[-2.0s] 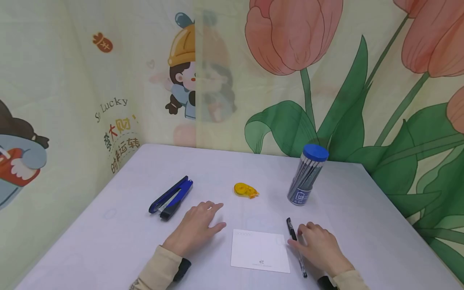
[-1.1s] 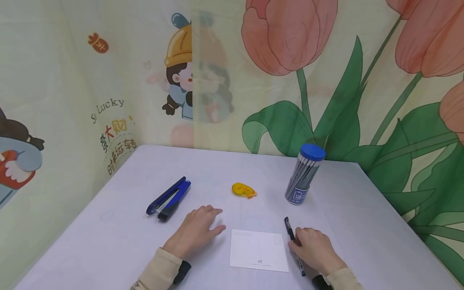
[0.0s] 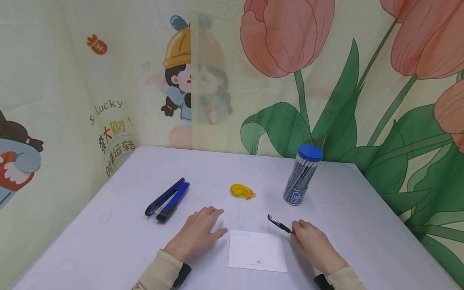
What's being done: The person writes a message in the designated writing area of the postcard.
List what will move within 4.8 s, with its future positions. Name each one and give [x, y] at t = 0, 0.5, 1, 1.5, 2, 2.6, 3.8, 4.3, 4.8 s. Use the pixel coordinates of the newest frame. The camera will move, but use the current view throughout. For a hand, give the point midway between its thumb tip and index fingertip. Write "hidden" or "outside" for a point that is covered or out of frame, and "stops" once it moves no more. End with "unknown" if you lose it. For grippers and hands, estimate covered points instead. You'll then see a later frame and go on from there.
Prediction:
black gel pen: [291, 233] [281, 232] [274, 236] [272, 239] [269, 241] stops
clear and black pen cap: [273, 220] [260, 224] [253, 231] [250, 235] [248, 238] [246, 239] stops
left hand: [223, 221] [232, 226] [243, 232] [248, 239] stops
right hand: [292, 237] [281, 236] [275, 240] [270, 244] [269, 245] [266, 246] [264, 247] [264, 245] [264, 242]

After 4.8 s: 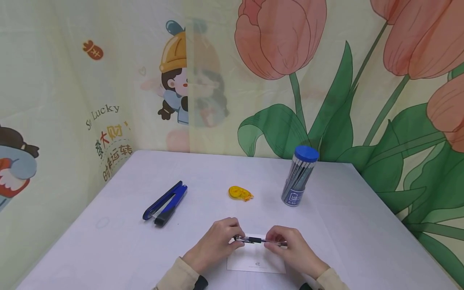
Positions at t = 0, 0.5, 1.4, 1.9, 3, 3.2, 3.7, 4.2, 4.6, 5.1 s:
black gel pen: [265, 242] [266, 239] [268, 237] [271, 236] [271, 237] [271, 237] [273, 237] [275, 237] [277, 236] [279, 236]
clear and black pen cap: [241, 239] [240, 238] [241, 237] [241, 237] [240, 238] [240, 238] [240, 238] [239, 237] [234, 235] [225, 232]
left hand: [244, 243] [244, 242] [245, 241] [246, 241] [246, 242] [246, 242] [246, 242] [243, 240] [237, 238] [227, 234]
right hand: [263, 244] [265, 240] [268, 235] [268, 235] [259, 236] [260, 236] [261, 237] [264, 236] [267, 236] [269, 236]

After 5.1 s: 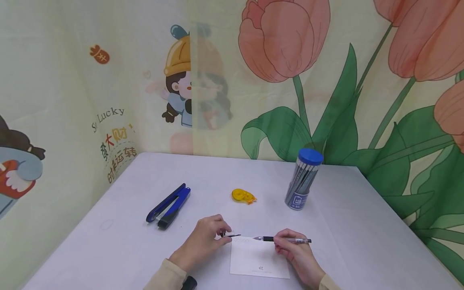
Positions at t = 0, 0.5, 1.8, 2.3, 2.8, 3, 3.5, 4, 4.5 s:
clear and black pen cap: [228, 235] [222, 233] [211, 226] stops
left hand: [230, 237] [223, 235] [208, 231] [207, 232] [208, 232] [207, 232] [209, 231] [229, 244] [231, 255]

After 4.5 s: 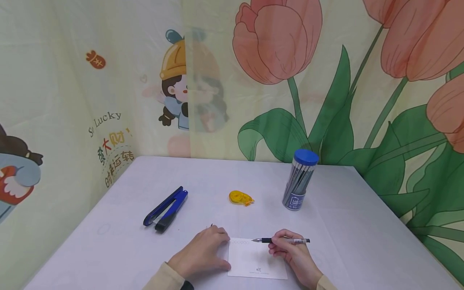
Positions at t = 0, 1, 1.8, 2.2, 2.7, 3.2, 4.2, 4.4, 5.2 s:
black gel pen: [281, 240] [280, 240] [283, 240] [281, 239] [279, 239] [275, 240] [269, 240] stops
white postcard: [257, 258] [262, 257] [267, 258] stops
left hand: [229, 256] [234, 260] [241, 261] stops
right hand: [271, 238] [266, 238] [266, 238] [262, 240] [261, 240] [257, 243] [253, 244] stops

